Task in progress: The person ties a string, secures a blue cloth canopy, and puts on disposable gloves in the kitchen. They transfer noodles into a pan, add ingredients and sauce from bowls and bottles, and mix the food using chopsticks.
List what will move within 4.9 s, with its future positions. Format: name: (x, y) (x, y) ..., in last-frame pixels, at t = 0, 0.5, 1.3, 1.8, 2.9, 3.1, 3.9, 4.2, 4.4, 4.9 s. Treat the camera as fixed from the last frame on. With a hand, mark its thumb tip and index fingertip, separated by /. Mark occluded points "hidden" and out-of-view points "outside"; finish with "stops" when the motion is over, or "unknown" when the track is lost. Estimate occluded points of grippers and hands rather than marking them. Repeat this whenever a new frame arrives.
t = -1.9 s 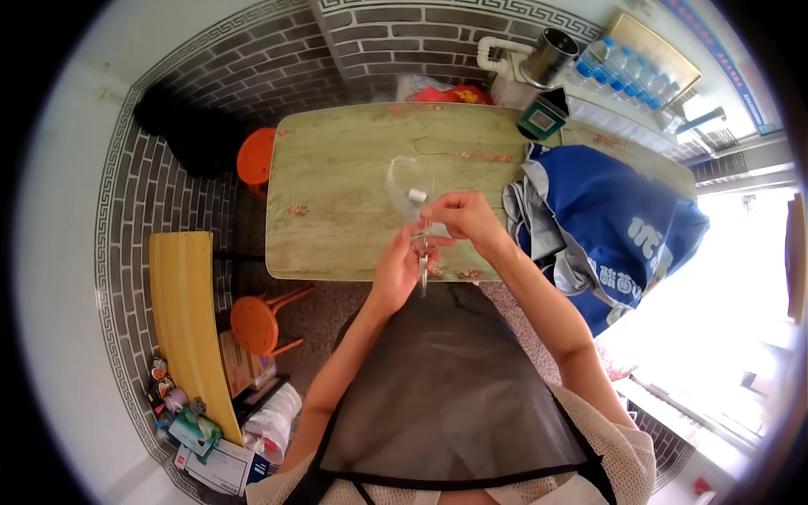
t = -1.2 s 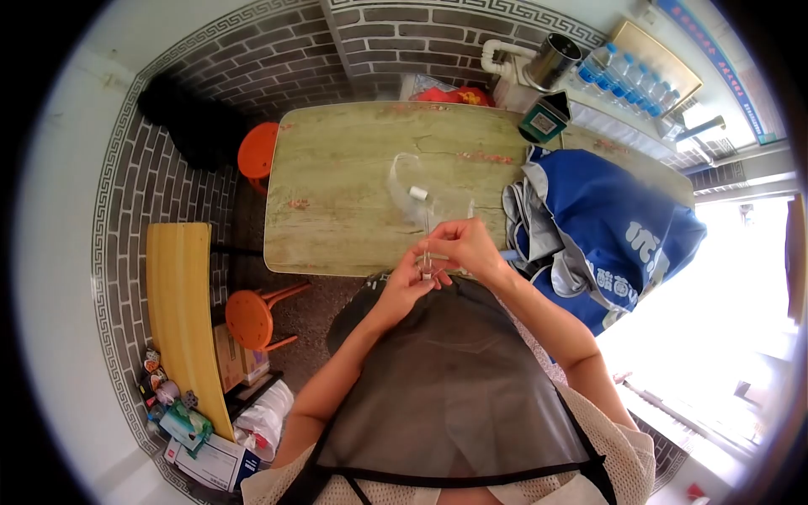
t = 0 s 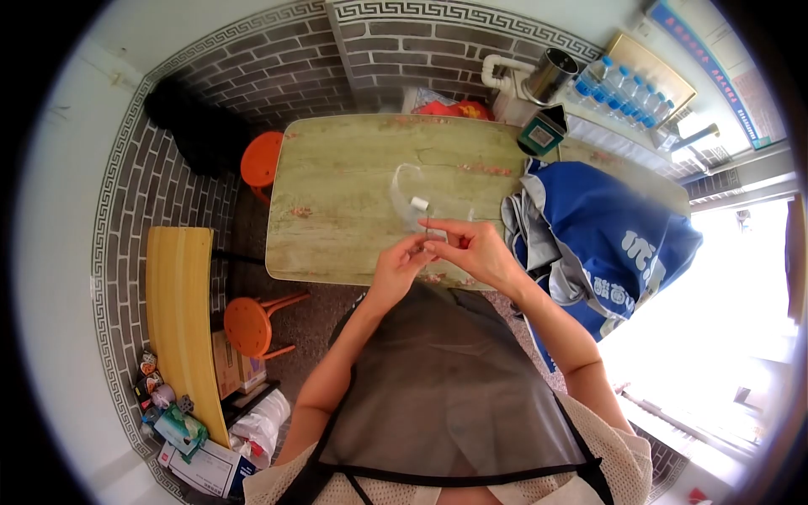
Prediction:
small red tube cap: hidden hidden (452, 212) (448, 224) (442, 233) (445, 228) (447, 232) (440, 239) (444, 239) (448, 244)
left hand: (430, 250)/(436, 240) (430, 242)/(439, 228) (433, 249)/(444, 236) (435, 255)/(445, 240) (434, 261)/(445, 247) (434, 260)/(445, 246) (433, 266)/(444, 253) stops
right hand: (433, 246)/(428, 224) (458, 217)/(450, 212) (463, 205)/(450, 201) (455, 214)/(449, 215) (446, 240)/(443, 229) (452, 234)/(446, 218) (453, 240)/(448, 230) (447, 243)/(445, 234) (450, 244)/(449, 234) (452, 249)/(452, 241)

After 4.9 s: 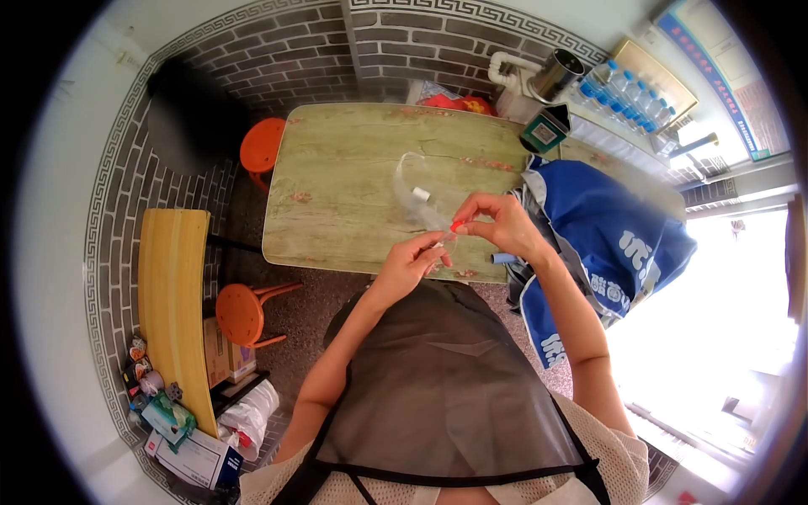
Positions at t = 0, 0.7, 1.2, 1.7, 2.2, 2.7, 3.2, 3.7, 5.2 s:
small clear needle tube: (441, 242) (442, 245) (443, 246) (442, 244) (440, 244) (437, 243) (439, 257) (438, 286) (438, 292)
small red tube cap: (457, 226) (457, 231) (457, 234) (456, 231) (455, 230) (455, 223) (455, 246) (453, 276) (452, 282)
left hand: (441, 250)/(452, 238) (443, 254)/(456, 242) (441, 255)/(455, 239) (439, 252)/(453, 239) (439, 255)/(454, 242) (437, 251)/(452, 240) (437, 264)/(450, 252) (437, 293)/(444, 280) (437, 296)/(449, 289)
right hand: (461, 231)/(460, 224) (465, 236)/(463, 229) (459, 239)/(463, 232) (460, 236)/(461, 230) (459, 233)/(460, 226) (460, 231)/(459, 223) (466, 251)/(460, 244) (454, 283)/(457, 277) (458, 287)/(460, 281)

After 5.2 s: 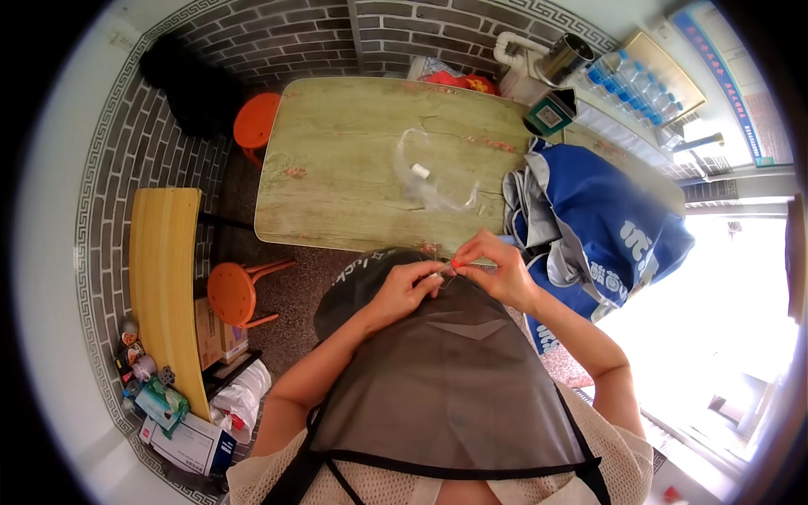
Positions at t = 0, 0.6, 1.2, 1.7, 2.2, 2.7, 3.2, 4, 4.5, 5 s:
small clear needle tube: (439, 274) (443, 285) (444, 283) (432, 267) (426, 256) (432, 252) (434, 256) (435, 267) (418, 223) (397, 184)
small red tube cap: (454, 265) (458, 279) (459, 278) (456, 256) (440, 251) (457, 237) (450, 246) (448, 259) (417, 204) (396, 167)
thin sewing thread: hidden (436, 262) (437, 260) (444, 272) (446, 269) (449, 266) (448, 268) (445, 276) (434, 236) (420, 196)
left hand: (438, 279)/(451, 271) (439, 290)/(451, 280) (438, 289)/(448, 276) (433, 271)/(443, 267) (432, 253)/(437, 244) (433, 256)/(439, 250) (436, 264)/(441, 258) (439, 272)/(442, 261) (418, 219)/(437, 217) (411, 198)/(420, 177)
right hand: (462, 270)/(464, 264) (471, 282)/(468, 280) (470, 278)/(467, 274) (462, 259)/(462, 252) (448, 257)/(443, 240) (458, 249)/(457, 234) (455, 252)/(455, 238) (461, 262)/(455, 258) (437, 234)/(429, 218) (426, 193)/(419, 185)

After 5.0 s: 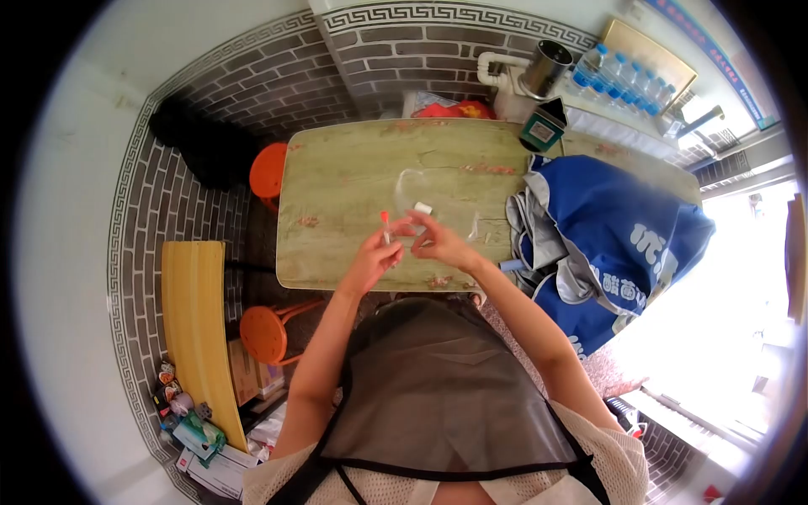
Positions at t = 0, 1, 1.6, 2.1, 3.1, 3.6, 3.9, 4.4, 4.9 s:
small clear needle tube: (386, 234) (368, 246) (388, 242) (386, 250) stops
small red tube cap: (385, 217) (369, 236) (390, 229) stops
thin sewing thread: (412, 240) (492, 214) (486, 244) (489, 235) (497, 241) (498, 228) (429, 203) (421, 200) (464, 194)
left hand: (400, 245)/(408, 223) (373, 247)/(370, 250) (389, 249)/(382, 242) (451, 218)/(449, 212) (482, 221)/(481, 220) (493, 197)/(489, 198) (418, 195)/(417, 193) (404, 209)/(406, 206) (424, 208)/(430, 203)
right hand: (416, 237)/(410, 230) (494, 177)/(495, 182) (483, 221)/(485, 224) (496, 218)/(496, 221) (511, 247)/(518, 245) (508, 235)/(511, 232) (440, 202)/(436, 196) (434, 195)/(434, 197) (486, 186)/(486, 188)

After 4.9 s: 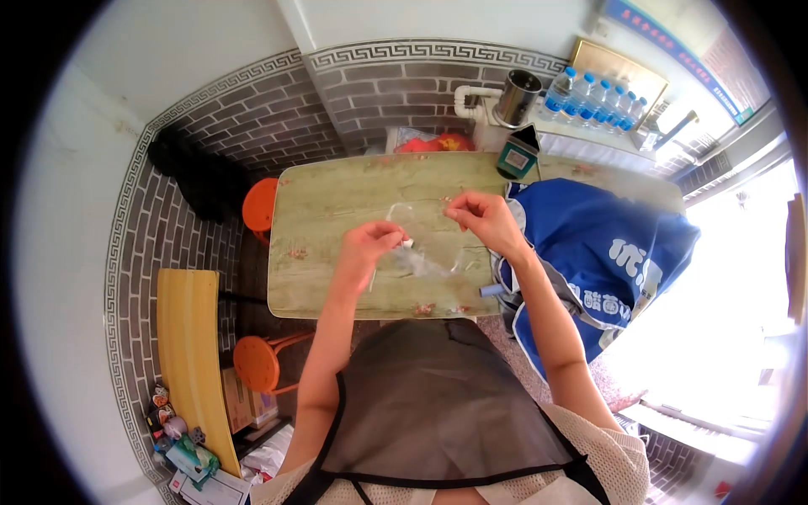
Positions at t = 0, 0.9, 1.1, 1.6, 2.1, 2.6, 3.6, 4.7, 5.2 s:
thin sewing thread: (432, 222) (440, 220) (449, 220) (442, 200) (460, 206) (468, 206) hidden (440, 246) (427, 253)
left hand: (396, 236)/(401, 232) (421, 232)/(426, 229) (435, 233)/(440, 228) (417, 215)/(420, 208) (452, 223)/(456, 208) (445, 232)/(450, 229) (389, 241)/(393, 219) (407, 246)/(415, 242) (410, 243)/(422, 238)
right hand: (452, 214)/(452, 215) (455, 215)/(457, 219) (455, 203)/(460, 207) (450, 192)/(459, 195) (464, 157)/(460, 158) (504, 151)/(501, 152) (475, 227)/(469, 219) (457, 244)/(457, 238) (454, 262)/(434, 257)

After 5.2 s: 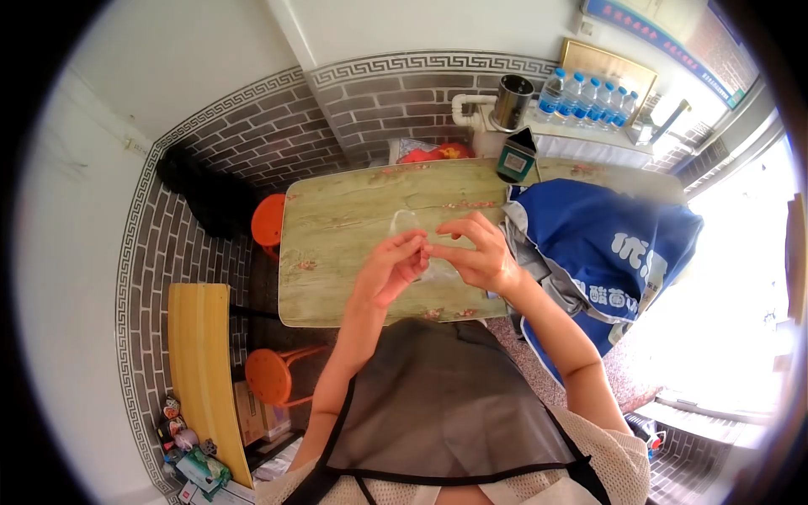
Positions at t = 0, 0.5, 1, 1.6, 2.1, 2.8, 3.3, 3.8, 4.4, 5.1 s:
thin sewing thread: (428, 246) (437, 235) (475, 205) (502, 181) (482, 181) (452, 168) (436, 166) (438, 167) (438, 169) (449, 184)
left hand: (412, 238)/(423, 234) (419, 236)/(428, 231) (460, 203)/(466, 198) (497, 185)/(501, 180) (478, 185)/(479, 176) (449, 175)/(451, 165) (432, 175)/(432, 164) unknown
right hand: (454, 253)/(434, 247) (455, 224)/(454, 226) (486, 197)/(484, 196) (513, 178)/(512, 181) (493, 176)/(492, 180) (460, 166)/(465, 167) (444, 166)/(451, 165) (446, 170)/(451, 167) (446, 168)/(450, 166) (452, 178)/(453, 176)

